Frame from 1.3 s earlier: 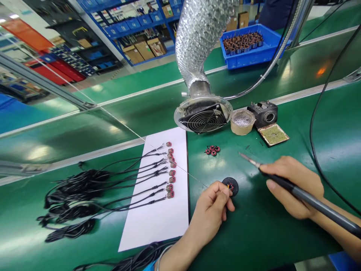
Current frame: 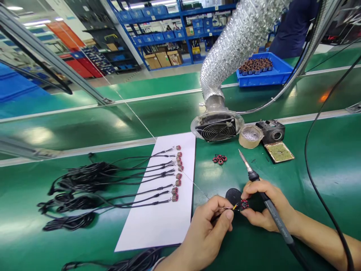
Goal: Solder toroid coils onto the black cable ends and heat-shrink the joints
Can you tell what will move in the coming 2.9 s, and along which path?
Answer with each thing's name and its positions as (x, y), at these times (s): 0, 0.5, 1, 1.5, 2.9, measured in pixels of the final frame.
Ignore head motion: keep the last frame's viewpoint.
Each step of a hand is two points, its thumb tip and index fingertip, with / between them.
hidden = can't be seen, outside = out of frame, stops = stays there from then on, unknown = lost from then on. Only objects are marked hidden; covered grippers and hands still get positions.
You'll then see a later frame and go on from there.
soldering iron: (266, 199) (264, 198) (260, 206) (261, 203) (265, 206)
coiled black cable with toroid coil: (135, 260) (131, 267) (132, 265) (132, 266) (132, 260)
thin silver solder wire: (170, 157) (171, 149) (172, 149) (170, 150) (166, 153)
left hand: (232, 209)/(232, 214) (238, 216)/(239, 221) (238, 220)/(243, 222) (236, 216)/(239, 220) (238, 219)/(235, 220)
right hand: (245, 208)/(247, 194) (247, 207)/(244, 195) (246, 214)/(236, 199) (249, 213)/(239, 199) (247, 212)/(246, 205)

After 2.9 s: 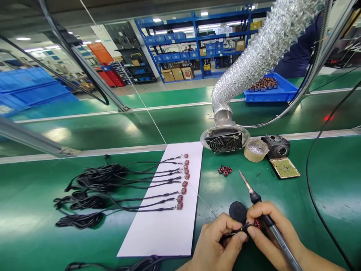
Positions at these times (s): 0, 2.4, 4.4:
soldering iron: (270, 223) (272, 229) (194, 204)
coiled black cable with toroid coil: (138, 265) (138, 270) (71, 214)
thin silver solder wire: (177, 160) (167, 149) hidden
left hand: (242, 234)/(239, 235) (245, 243)/(248, 235) unknown
right hand: (251, 227)/(251, 220) (256, 233)/(256, 230) (194, 198)/(184, 200)

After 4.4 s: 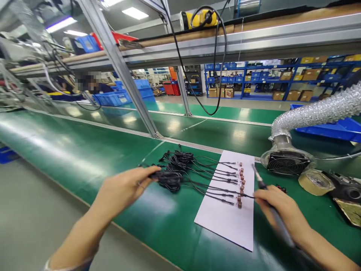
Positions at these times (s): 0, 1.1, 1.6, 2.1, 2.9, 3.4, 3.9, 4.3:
soldering iron: (271, 205) (276, 200) (331, 221) outside (354, 203) (332, 180) hidden hidden
coiled black cable with toroid coil: (168, 178) (171, 187) (168, 185) stops
thin silver solder wire: hidden (197, 138) (227, 134) (261, 130) stops

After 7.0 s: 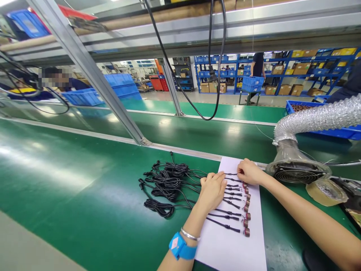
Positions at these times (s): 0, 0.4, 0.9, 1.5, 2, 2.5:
left hand: (225, 180)/(228, 176) (225, 179)/(228, 177) (226, 181)/(228, 177) (223, 182)/(227, 185) (224, 181)/(228, 184) (217, 179)/(221, 179)
right hand: (236, 175)/(236, 170) (236, 176)/(236, 170) (238, 180)/(242, 176) (236, 179)/(239, 177) (236, 184)/(241, 182) (242, 184)/(241, 183)

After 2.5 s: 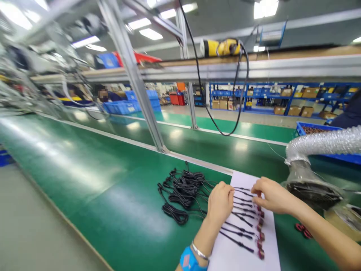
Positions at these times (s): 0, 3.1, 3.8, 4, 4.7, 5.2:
yellow heat gun: (220, 48) (271, 141) (253, 153) (252, 152) stops
left hand: (230, 191)/(234, 192) (153, 244)/(169, 244) (227, 192)/(233, 189) (231, 193)/(236, 189) stops
right hand: (255, 198)/(254, 197) (286, 153)/(292, 144) (269, 155)/(269, 148) (268, 154)/(267, 146) (265, 153)/(265, 145) (263, 152)/(264, 144)

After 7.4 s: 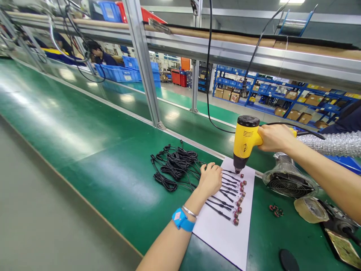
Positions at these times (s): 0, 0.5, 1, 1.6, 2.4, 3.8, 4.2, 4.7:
left hand: (220, 173)/(224, 173) (221, 174)/(223, 173) (220, 177)/(224, 176) (218, 179)/(224, 175) (218, 180)/(223, 181) stops
right hand: (258, 143)/(260, 135) (260, 146)/(261, 138) (262, 147)/(265, 140) (258, 146)/(261, 140) (261, 149)/(260, 142) (259, 149)/(258, 143) (259, 150)/(259, 143) (262, 151)/(262, 145)

